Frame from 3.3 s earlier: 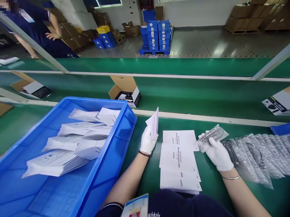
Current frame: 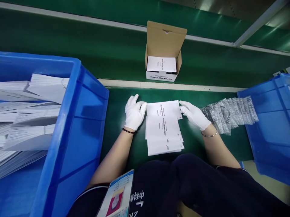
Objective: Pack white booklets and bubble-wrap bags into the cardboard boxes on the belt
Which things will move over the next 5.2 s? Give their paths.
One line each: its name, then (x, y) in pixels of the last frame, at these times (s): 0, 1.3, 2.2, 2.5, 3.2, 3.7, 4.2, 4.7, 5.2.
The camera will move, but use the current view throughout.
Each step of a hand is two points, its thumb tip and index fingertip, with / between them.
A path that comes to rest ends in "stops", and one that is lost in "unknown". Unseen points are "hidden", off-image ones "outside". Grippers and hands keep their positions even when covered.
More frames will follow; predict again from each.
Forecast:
white booklet: hidden (168, 104) (147, 94) (148, 94) (152, 95) (152, 94) (151, 94) (152, 96) (151, 91)
bubble-wrap bag: (208, 117) (208, 117) (208, 117) (205, 112) (193, 104) (190, 103) (190, 104) (189, 103) (191, 103)
left hand: (145, 104)/(145, 104) (151, 107)/(147, 93) (141, 99)/(140, 100) (141, 100)/(141, 100) (142, 101)/(142, 100) (140, 101)/(142, 97) (138, 100)/(141, 96) (139, 101)/(142, 102) (138, 100)/(141, 94)

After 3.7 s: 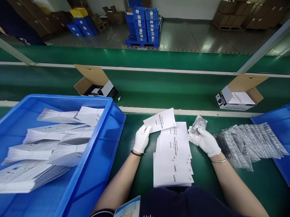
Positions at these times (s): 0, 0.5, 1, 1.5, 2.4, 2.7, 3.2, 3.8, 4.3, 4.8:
white booklet: (160, 121) (156, 121) (157, 123) (154, 121) (147, 128) (149, 124) (144, 97) (204, 105) stops
bubble-wrap bag: (197, 129) (197, 130) (196, 129) (197, 129) (134, 94) (137, 94) hidden hidden hidden hidden
left hand: (150, 126)/(152, 123) (149, 126)/(151, 122) (149, 126)/(152, 127) (149, 125)/(151, 120) (152, 126)/(154, 118) (149, 125)/(148, 116) (138, 121)/(141, 115) (156, 128)/(158, 124) (167, 141)/(164, 131) (164, 139)/(162, 125)
right hand: (197, 128)/(193, 126) (195, 131)/(192, 126) (195, 130)/(194, 126) (197, 131)/(195, 125) (138, 94)/(140, 92) (141, 96)/(141, 97) (154, 102)/(148, 99) (182, 127)/(180, 124) (187, 149)/(190, 135) (189, 143)/(190, 145)

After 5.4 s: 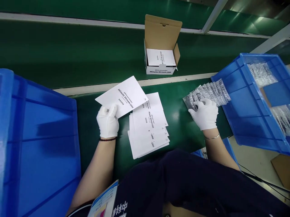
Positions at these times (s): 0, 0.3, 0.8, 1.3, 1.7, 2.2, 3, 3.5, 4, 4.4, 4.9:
white booklet: (122, 98) (121, 97) (121, 98) (125, 98) (124, 98) (125, 100) (127, 102) stops
bubble-wrap bag: (189, 104) (187, 102) (173, 97) (172, 96) (170, 97) (167, 101) (166, 101) (166, 101) (166, 101) (166, 101) (166, 99)
left hand: (116, 104)/(114, 98) (115, 105)/(113, 99) (113, 104)/(112, 101) (115, 104)/(114, 101) (115, 104)/(116, 100) (115, 104)/(118, 103) (116, 105)/(120, 104) (117, 105)/(121, 104) stops
right hand: (190, 109)/(194, 104) (189, 107)/(191, 106) (171, 98)/(170, 98) (174, 92)/(170, 95) (170, 95)/(167, 96) (167, 99)/(164, 99) (166, 99)/(163, 99) (166, 99)/(163, 98) (166, 99)/(163, 98) (166, 99)/(163, 98) (166, 100)/(164, 95)

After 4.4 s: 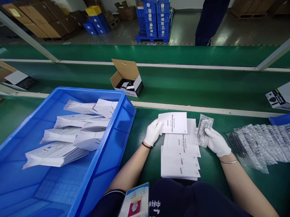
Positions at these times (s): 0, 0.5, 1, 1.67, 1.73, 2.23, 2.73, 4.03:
white booklet: (173, 123) (172, 123) (169, 125) (166, 123) (166, 123) (155, 115) (172, 87) outside
bubble-wrap bag: (205, 130) (206, 128) (177, 106) (149, 85) (149, 85) (161, 88) hidden hidden
white booklet: hidden hidden hidden hidden hidden (179, 131) (179, 131) (187, 133)
left hand: (162, 122)/(164, 120) (162, 122)/(164, 120) (163, 121)/(165, 119) (163, 121)/(166, 117) (163, 121)/(166, 117) (157, 116)/(157, 110) (155, 114)/(159, 112) (173, 132)/(169, 117)

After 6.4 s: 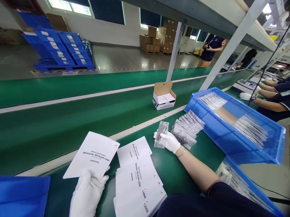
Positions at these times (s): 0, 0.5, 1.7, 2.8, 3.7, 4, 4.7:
white booklet: (93, 156) (94, 156) (99, 158) (88, 176) (73, 172) (90, 157) (122, 127)
bubble-wrap bag: (161, 134) (161, 135) (162, 133) hidden (54, 139) (79, 132) hidden
left hand: (90, 166)/(88, 156) (94, 168)/(88, 157) (100, 166)/(99, 161) (93, 167)/(96, 157) (86, 167)/(79, 158) (73, 170)/(76, 160) (113, 166)/(118, 164)

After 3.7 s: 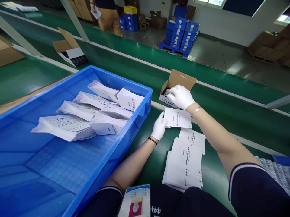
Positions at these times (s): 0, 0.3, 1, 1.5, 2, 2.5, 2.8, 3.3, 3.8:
white booklet: (178, 118) (191, 118) (226, 118) stops
bubble-wrap bag: (169, 93) (179, 97) hidden hidden hidden hidden hidden hidden hidden
white booklet: hidden (192, 139) (192, 139) (191, 142) (191, 142) (216, 146) (188, 144) (182, 124) (182, 123)
left hand: (169, 120)/(166, 111) (164, 115)/(163, 111) (180, 133)/(181, 135) (181, 148)/(183, 141) (181, 147)/(183, 141) (175, 129)/(182, 126) (185, 141)/(183, 134) (174, 124)/(174, 119) (173, 123)/(174, 117)

